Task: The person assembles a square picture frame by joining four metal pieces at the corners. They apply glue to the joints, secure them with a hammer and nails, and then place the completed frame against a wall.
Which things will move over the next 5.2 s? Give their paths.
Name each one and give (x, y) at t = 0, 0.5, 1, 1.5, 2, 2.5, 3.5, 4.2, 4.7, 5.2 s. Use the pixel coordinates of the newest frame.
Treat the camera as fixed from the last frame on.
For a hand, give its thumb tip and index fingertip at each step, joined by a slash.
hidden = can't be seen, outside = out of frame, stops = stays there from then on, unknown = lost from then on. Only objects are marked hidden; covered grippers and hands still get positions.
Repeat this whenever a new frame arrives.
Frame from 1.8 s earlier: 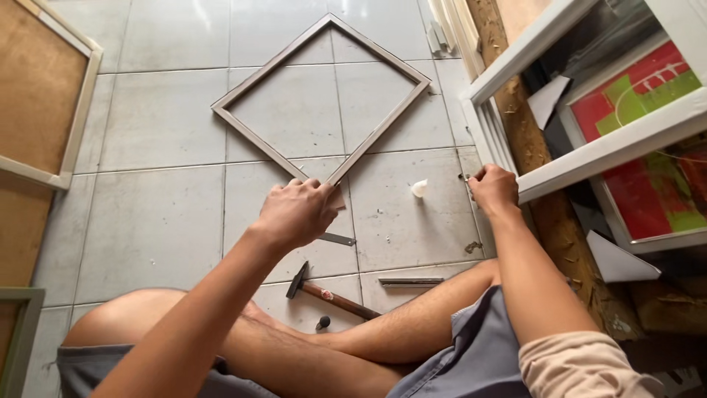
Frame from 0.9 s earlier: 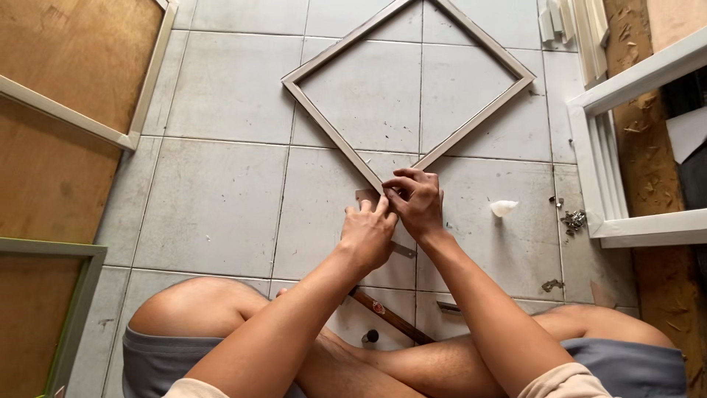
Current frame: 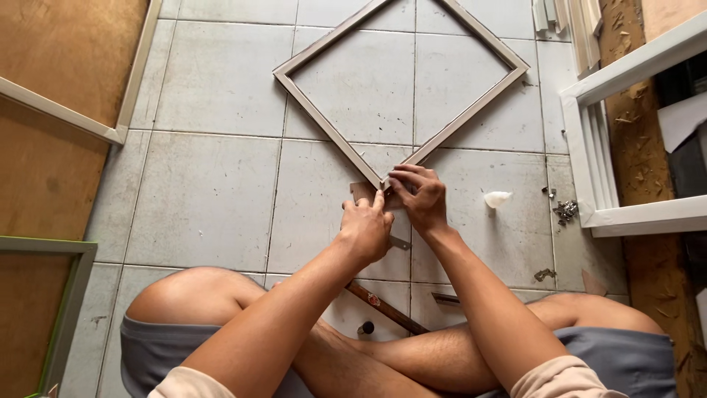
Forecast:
hammer with wooden handle: (377, 303) (372, 303) (429, 208) (406, 213) (411, 202) (406, 203) (453, 259) stops
small metal nail: hidden hidden hidden hidden hidden hidden hidden hidden (439, 157) (384, 186)
left hand: (390, 241)/(386, 217) (362, 201)/(360, 197) (372, 229)/(381, 192) (372, 222)/(381, 195) (370, 222)/(383, 195) (368, 222)/(381, 195) (425, 241)/(453, 217) (402, 230)/(421, 189) (380, 240)/(384, 214) (390, 242)/(387, 218)
right hand: (390, 179)/(388, 174) (364, 311)/(373, 297) (427, 217)/(430, 184) (404, 213)/(392, 183) (402, 207)/(399, 175) (401, 208)/(392, 173) (451, 248)/(446, 239) (553, 209)/(551, 203) (435, 156)/(437, 151) (388, 187)/(383, 159)

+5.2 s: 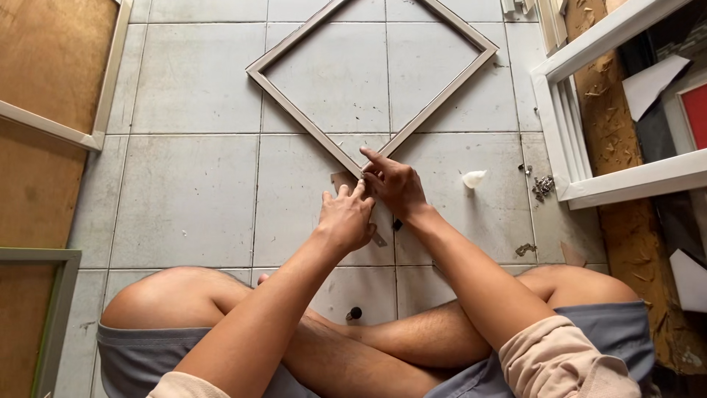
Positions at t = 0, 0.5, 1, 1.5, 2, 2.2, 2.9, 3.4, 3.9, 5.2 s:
rectangular picture frame: (372, 66) (372, 66) (372, 66) (372, 66) (372, 66) (372, 66) (372, 66) (372, 66) (372, 66) (342, 85)
hammer with wooden handle: (402, 227) (402, 227) (433, 232) (400, 179) (385, 195) (385, 199) (387, 190) (383, 198) (409, 231) (409, 231)
left hand: (373, 229)/(369, 207) (366, 236)/(365, 212) (359, 231)/(359, 212) (361, 229)/(368, 206) (376, 235)/(365, 209) (377, 236)/(362, 214) (377, 242)/(359, 222) (376, 242)/(359, 219) (362, 225)/(357, 206) (309, 125)/(302, 124)
right hand: (367, 175)/(360, 148) (389, 183)/(389, 162) (415, 218)/(424, 216) (398, 192)/(404, 163) (385, 202)/(371, 173) (384, 206)/(370, 177) (385, 200)/(378, 166) (383, 204)/(373, 173) (401, 189)/(407, 190) (413, 169)/(409, 177)

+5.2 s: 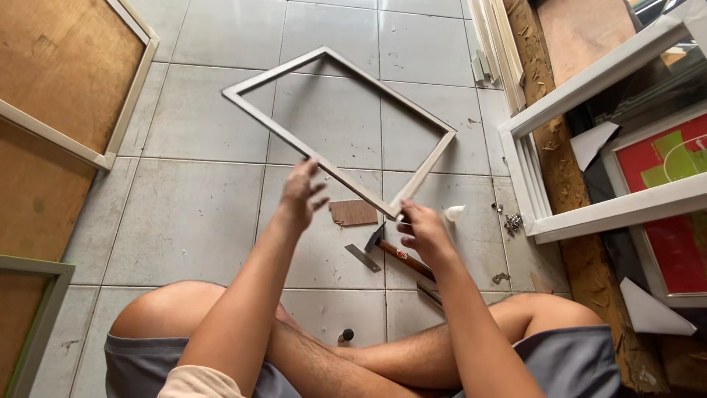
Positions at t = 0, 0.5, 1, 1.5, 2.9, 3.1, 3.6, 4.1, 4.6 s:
rectangular picture frame: (345, 127) (343, 113) (349, 111) stops
small metal nail: hidden hidden hidden hidden (355, 199) (357, 199) (357, 188) (361, 182) (365, 180)
left hand: (317, 157)/(308, 157) (335, 178)/(322, 185) (439, 235)/(451, 213) (472, 243)/(485, 226) (365, 253)/(358, 233) (364, 252)/(358, 232) (356, 197)/(356, 189) (362, 179)/(362, 174) (366, 179)/(366, 174)
right hand: (404, 200)/(400, 208) (369, 194)/(365, 201) (518, 197)/(516, 197) (501, 209)/(504, 206) (357, 200)/(354, 194) (360, 198)/(358, 193) (358, 189)/(358, 185) (361, 184)/(363, 179) (365, 178)/(368, 175)

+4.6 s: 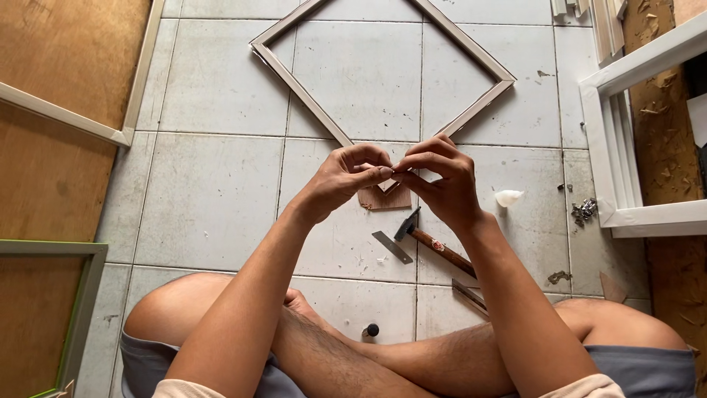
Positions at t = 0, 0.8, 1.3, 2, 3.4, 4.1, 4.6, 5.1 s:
hammer with wooden handle: (437, 247) (437, 247) (437, 247) (437, 247) (437, 247) (437, 247) (433, 276) (409, 274)
small metal nail: (393, 171) (393, 178) (393, 178) (409, 162) (386, 188) stops
left hand: (395, 170)/(396, 162) (395, 178)/(395, 174) (393, 178)/(397, 174) (369, 185)/(376, 168) (364, 226)/(383, 190) (366, 227)/(384, 191) (363, 228)/(384, 194) (371, 227)/(386, 193)
right hand: (394, 170)/(397, 168) (391, 178)/(398, 177) (393, 175)/(397, 176) (407, 161)/(408, 157) (397, 190)/(382, 175) (394, 185)/(396, 146) (424, 253)/(439, 242) (410, 222)/(403, 189)

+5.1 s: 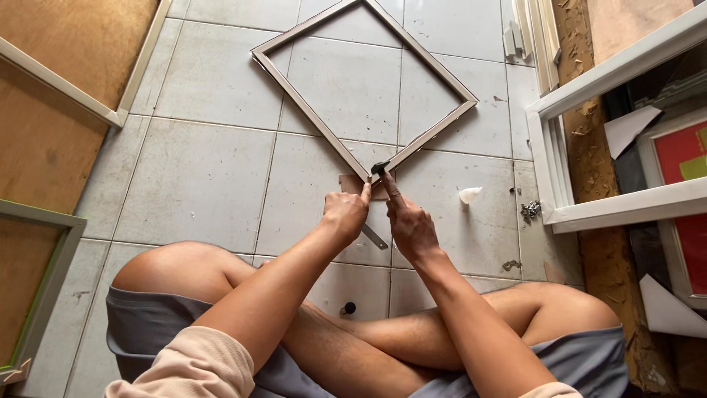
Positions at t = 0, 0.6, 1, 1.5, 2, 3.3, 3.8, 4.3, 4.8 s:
hammer with wooden handle: (395, 199) (390, 200) (390, 198) (389, 201) (426, 191) (426, 191) (423, 193) (420, 194) (396, 197)
left hand: (351, 217)/(365, 188) (352, 213)/(365, 189) (353, 213)/(368, 186) (353, 211)/(366, 189) (372, 186)/(375, 162) (347, 210)/(369, 190) (350, 217)/(368, 190) stops
right hand: (389, 203)/(383, 173) (383, 204)/(376, 177) (385, 200)/(381, 167) (382, 205)/(376, 175) (409, 180)/(409, 171) (374, 180)/(372, 175) (396, 173)/(397, 169) (421, 190)/(419, 190) (392, 199)/(392, 184)

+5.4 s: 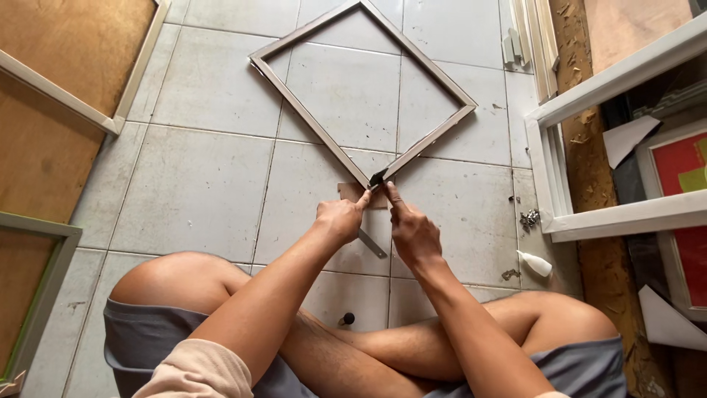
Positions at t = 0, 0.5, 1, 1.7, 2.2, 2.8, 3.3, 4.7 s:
rectangular picture frame: (362, 87) (362, 87) (365, 89) (348, 102) (362, 115) (372, 85) (356, 80) (369, 94)
hammer with wooden handle: (397, 206) (394, 207) (416, 215) (425, 239) stops
small white glue bottle: (536, 264) (536, 264) (536, 264) (515, 231) (488, 214) (481, 213) stops
left hand: (354, 227)/(366, 193) (357, 234)/(366, 195) (367, 213)/(370, 186) (343, 201)/(345, 190) (292, 184)/(300, 179) (336, 148)/(293, 158) (352, 168)/(351, 179) (501, 258)/(512, 240)
right hand: (395, 211)/(387, 182) (391, 207)/(381, 180) (407, 214)/(409, 200) (500, 238)/(511, 230) (477, 224)/(505, 213) (400, 166)/(390, 174) (367, 211)/(369, 191) (544, 212)/(536, 203)

